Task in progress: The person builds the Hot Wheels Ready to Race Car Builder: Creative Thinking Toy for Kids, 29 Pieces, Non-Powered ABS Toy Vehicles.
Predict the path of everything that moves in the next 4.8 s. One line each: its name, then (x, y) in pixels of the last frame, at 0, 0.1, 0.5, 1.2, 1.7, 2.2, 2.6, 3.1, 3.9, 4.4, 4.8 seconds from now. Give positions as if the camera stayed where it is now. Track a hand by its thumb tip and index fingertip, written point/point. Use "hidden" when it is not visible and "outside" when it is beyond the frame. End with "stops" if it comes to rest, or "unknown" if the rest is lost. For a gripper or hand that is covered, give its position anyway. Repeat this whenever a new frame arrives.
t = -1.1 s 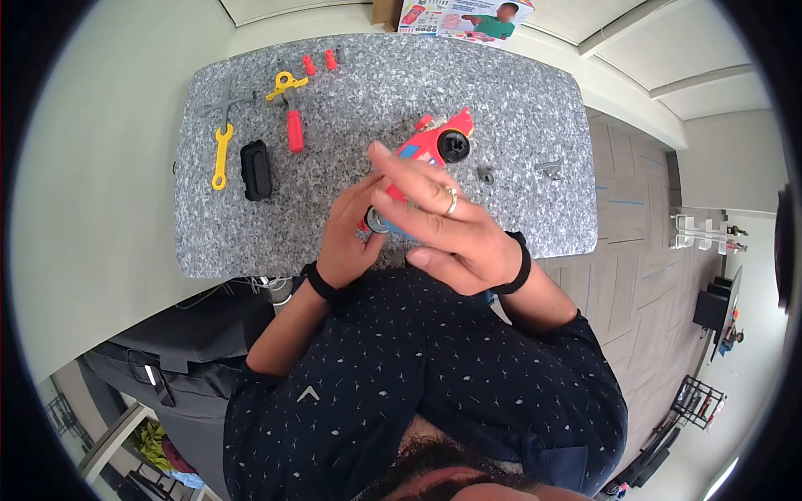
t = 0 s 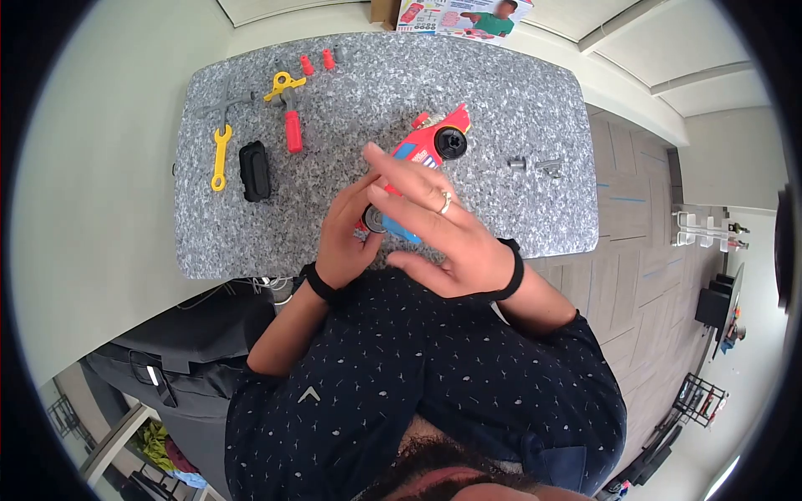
red and yellow toy race car: (416, 159) (413, 163) (412, 163) (407, 163) (386, 178) (385, 165) (374, 158) (368, 160) (368, 152) stops
blue-handled toy screwdriver: (397, 228) (405, 245) (401, 244) (572, 169) (570, 177) (473, 228) (448, 215) (467, 218) (467, 216) (464, 211) (453, 206)
gray plastic screw: (516, 163) (516, 163) (516, 163) (516, 163) (516, 163) (516, 163) (516, 163) (516, 163) (425, 199) (394, 196) (396, 194)
silver toy car bumper piece: (549, 167) (549, 167) (549, 167) (549, 167) (561, 164) (449, 222) (407, 217) (404, 214) (402, 206) stops
left hand: (378, 227)/(382, 182) (384, 223)/(387, 176) (388, 219)/(385, 176) (380, 217)/(375, 175) (378, 216)/(359, 179) (384, 197)/(378, 173) (390, 209)/(370, 171) (387, 211)/(367, 169) (372, 196)/(360, 165) (378, 203)/(352, 161) (376, 202)/(353, 163)
right hand: (391, 248)/(365, 199) (399, 256)/(366, 211) (392, 247)/(358, 211) (565, 165)/(559, 149) (557, 167)/(559, 156) (444, 230)/(443, 215) (410, 216)/(441, 199) (431, 222)/(446, 201) (435, 217)/(428, 200) (452, 207)/(456, 185) (459, 226)/(466, 201)

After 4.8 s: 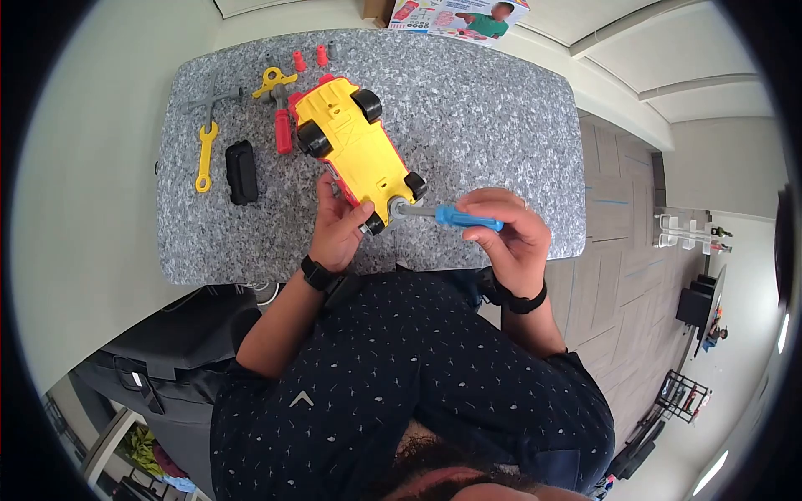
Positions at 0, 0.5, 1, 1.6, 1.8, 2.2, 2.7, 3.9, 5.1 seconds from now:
red and yellow toy race car: (358, 152) (359, 151) (357, 150) (358, 150) (357, 150) (356, 150) (358, 147) (407, 128) (406, 130)
blue-handled toy screwdriver: (454, 218) (436, 224) (441, 216) (446, 225) (446, 224) (444, 226) (443, 228) (496, 147) (476, 162)
left hand: (369, 207)/(345, 166) (368, 207)/(343, 165) (372, 210)/(343, 165) (374, 214)/(341, 167) (374, 214)/(341, 166) (378, 217)/(347, 164) (377, 220)/(362, 173) (377, 159)/(401, 124) (315, 187)/(292, 143)
right hand: (459, 238)/(467, 213) (450, 231)/(451, 218) (447, 237)/(440, 221) (443, 237)/(465, 217) (442, 236)/(465, 219) (442, 239)/(465, 221) (437, 239)/(458, 229) (472, 138)/(472, 126) (478, 149)/(488, 146)

